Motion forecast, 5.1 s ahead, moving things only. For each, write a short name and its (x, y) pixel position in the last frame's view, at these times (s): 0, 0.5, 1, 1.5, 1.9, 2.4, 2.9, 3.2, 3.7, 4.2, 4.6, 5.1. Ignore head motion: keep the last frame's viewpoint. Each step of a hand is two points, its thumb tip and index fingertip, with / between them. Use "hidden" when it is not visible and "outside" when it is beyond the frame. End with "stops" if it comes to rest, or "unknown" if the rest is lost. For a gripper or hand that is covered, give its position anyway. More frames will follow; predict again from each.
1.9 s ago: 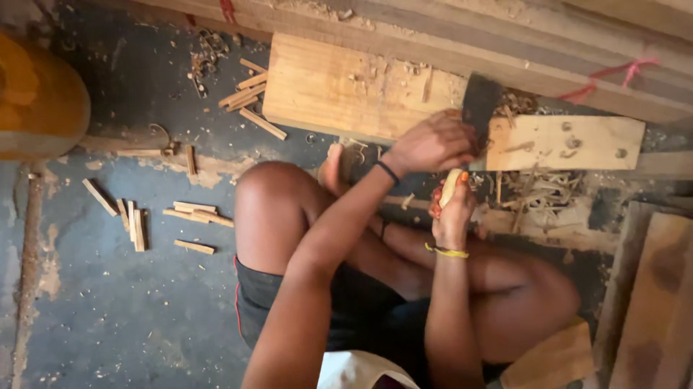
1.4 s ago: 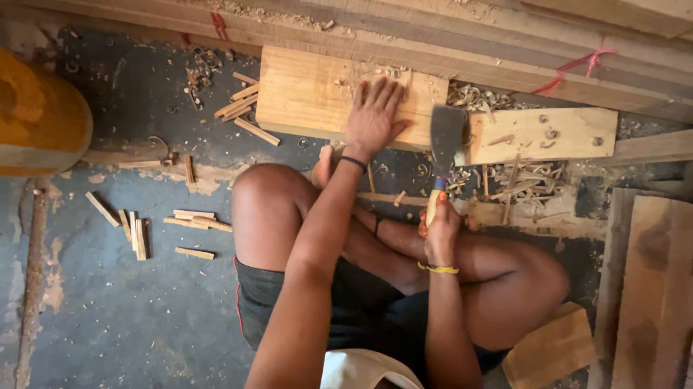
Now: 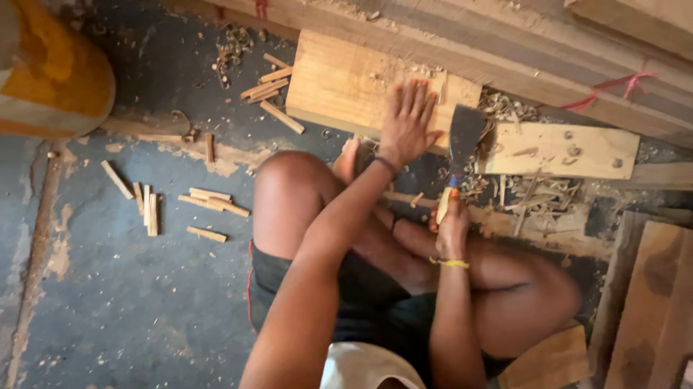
wide-bladed chisel with wooden handle: (457, 162) (456, 162) (453, 163) (452, 164) (449, 161) (447, 164) (449, 160) (443, 158) (440, 157) (439, 153) (442, 135) (447, 129)
left hand: (442, 135)/(433, 92) (444, 133)/(437, 92) (444, 129)/(445, 90) (442, 122)/(433, 93) (442, 109)/(430, 81) (428, 104)/(423, 77) (490, 170)/(503, 127) (481, 169)/(489, 140) (480, 170)/(489, 139) (475, 156)/(488, 133) (474, 125)/(479, 122) (477, 127)/(482, 117)
right hand: (457, 193)/(442, 201) (453, 193)/(437, 203) (452, 193)/(436, 203) (449, 192)/(435, 204) (448, 193)/(435, 201) (450, 196)/(436, 206) (452, 198)/(436, 206) (449, 195)/(431, 204) (444, 194)/(427, 207) (438, 189)/(423, 200) (442, 166)/(426, 184) (450, 161)/(430, 173)

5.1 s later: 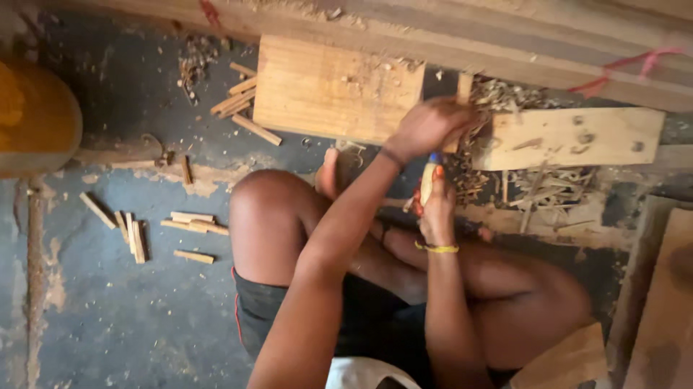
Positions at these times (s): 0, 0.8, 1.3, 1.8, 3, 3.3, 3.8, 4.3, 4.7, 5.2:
wide-bladed chisel with wooden handle: (437, 135) (444, 169) (446, 167) (412, 151) (421, 140) (414, 134) (413, 142) (414, 146) (414, 147) (463, 164)
thin wooden stick: hidden (433, 115) (494, 214) (617, 208) hidden hidden hidden hidden hidden hidden
thin wooden stick: hidden hidden hidden hidden hidden hidden hidden (166, 235) (242, 194) (340, 140)
short wooden stick: (193, 217) (193, 217) (193, 217) (193, 217) (193, 217) (193, 217) (169, 217) (164, 222) (174, 213) (186, 219)
short wooden stick: (183, 226) (183, 226) (183, 226) (183, 226) (183, 226) (183, 226) (163, 223) (156, 251) (164, 251) (173, 250)
left hand: (470, 132)/(475, 121) (413, 120)/(410, 111) (471, 211)/(480, 195) (582, 200)/(586, 187) (188, 278)/(153, 266) (204, 251)/(169, 236) (195, 242)/(150, 221) (174, 243)/(128, 237) (202, 218)/(141, 202) (258, 194)/(200, 141)
right hand: (442, 169)/(422, 182) (441, 199)/(424, 206) (432, 201)/(422, 203) (404, 178)/(399, 184) (402, 172)/(405, 187) (398, 168)/(402, 183) (396, 175)/(400, 185) (394, 181)/(398, 189) (395, 183)/(400, 192) (435, 193)/(433, 196)

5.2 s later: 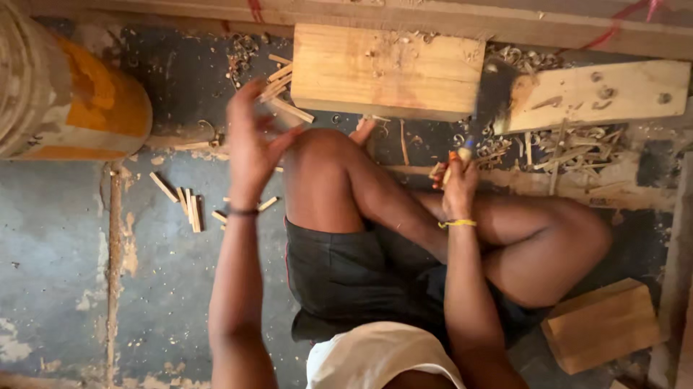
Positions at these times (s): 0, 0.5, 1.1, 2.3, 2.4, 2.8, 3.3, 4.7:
wide-bladed chisel with wooden handle: (478, 124) (499, 126) (469, 128) (459, 135) (458, 135) (458, 135) (458, 134) (454, 97)
thin wooden stick: (367, 108) (448, 58) (446, 55) (452, 58) stops
left hand: (299, 130)/(258, 83) (447, 85)/(456, 43) (442, 93)/(454, 55) (492, 153)/(497, 126) (492, 152)/(495, 127) (492, 151)/(494, 126) (492, 150)/(492, 125) (498, 102)/(488, 89)
right hand: (454, 154)/(453, 158) (472, 155)/(468, 162) (454, 160)/(455, 167) (462, 169)/(451, 181) (462, 169)/(451, 180) (461, 169)/(451, 181) (461, 168)/(451, 178) (448, 132)/(439, 151)

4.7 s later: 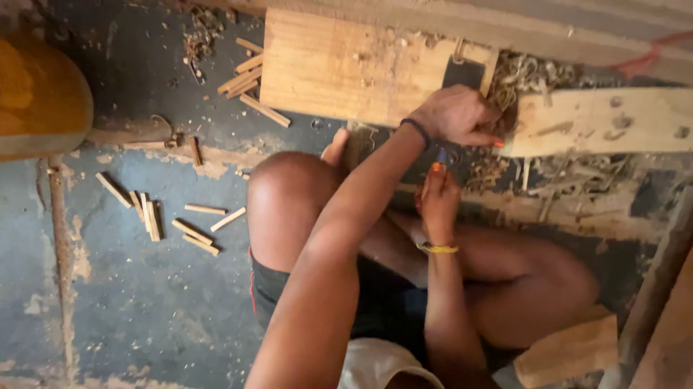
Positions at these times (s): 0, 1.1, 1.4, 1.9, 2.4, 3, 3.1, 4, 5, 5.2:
wide-bladed chisel with wooden handle: (450, 128) (460, 171) (463, 171) (454, 168) (445, 160) (446, 161) (446, 160) (445, 136) (483, 132) (505, 162)
thin wooden stick: (458, 52) (458, 52) (458, 52) (458, 52) (458, 52) (458, 52) (458, 52) (458, 52) (458, 52) (459, 67)
left hand: (502, 148)/(492, 123) (503, 192)/(488, 181) (506, 188)/(488, 180) (499, 175)/(488, 168) (489, 155)/(483, 152) (494, 151)/(483, 147) (494, 150)/(483, 146) (494, 129)/(477, 127) (479, 148)/(484, 131) (462, 130)/(468, 96)
right hand: (439, 168)/(426, 185) (459, 198)/(450, 214) (464, 199)/(451, 209) (456, 200)/(443, 208) (439, 194)/(428, 207) (442, 193)/(434, 207) (440, 190)/(431, 205) (434, 169)/(424, 185) (486, 162)/(464, 170) (497, 193)/(476, 195)

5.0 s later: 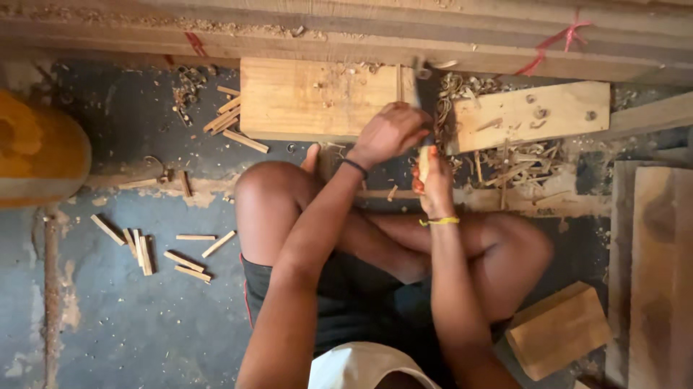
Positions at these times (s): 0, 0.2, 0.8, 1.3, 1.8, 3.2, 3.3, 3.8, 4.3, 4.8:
wide-bladed chisel with wooden handle: (426, 124) (452, 148) (424, 158) (423, 159) (414, 158) (409, 145) (417, 138) (433, 150) (415, 154) (415, 160)
thin wooden stick: (398, 83) (402, 84) (394, 83) (389, 86) (395, 78) (395, 78) (395, 78) (398, 77) (382, 75) (382, 79)
left hand: (422, 134)/(423, 120) (406, 124)/(403, 95) (399, 114)/(392, 92) (393, 109)/(380, 85) (445, 156)/(441, 129) (444, 133)/(434, 128) (446, 128)/(440, 119) (394, 92)/(382, 88) (389, 91)/(378, 96) (398, 107)/(375, 83)
right hand: (436, 150)/(422, 162) (452, 175)/(437, 182) (424, 182)/(417, 196) (425, 185)/(418, 196) (421, 189)/(413, 202) (418, 179)/(409, 192) (424, 180)/(413, 191) (435, 182)/(424, 191) (421, 184)/(412, 192) (422, 187)/(413, 194)

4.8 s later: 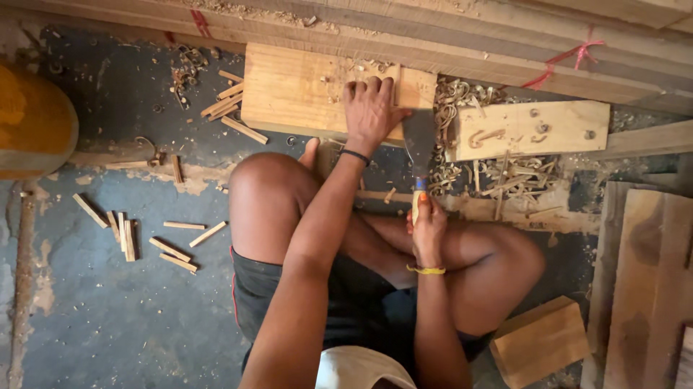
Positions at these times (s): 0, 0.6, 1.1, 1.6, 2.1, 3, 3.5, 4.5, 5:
wide-bladed chisel with wooden handle: (420, 168) (423, 165) (411, 162) (409, 161) (407, 154) (412, 130) (415, 124) (427, 164) (428, 165)
thin wooden stick: (396, 82) (393, 82) (394, 80) (394, 80) (394, 80) hidden hidden (412, 92) (408, 88)
left hand: (409, 112)/(388, 86) (397, 109)/(387, 74) (453, 176)/(438, 160) (447, 165)/(432, 160) (447, 158)/(424, 154) (453, 138)/(435, 134) (456, 125)/(444, 123) (401, 121)/(400, 107) (403, 113)/(397, 96)
right hand: (425, 195)/(414, 202) (427, 194)/(417, 202) (419, 196)/(410, 207) (419, 194)/(410, 207) (409, 187)/(401, 203) (411, 165)/(401, 184) (419, 156)/(406, 171) (421, 188)/(416, 200) (430, 195)/(420, 200)

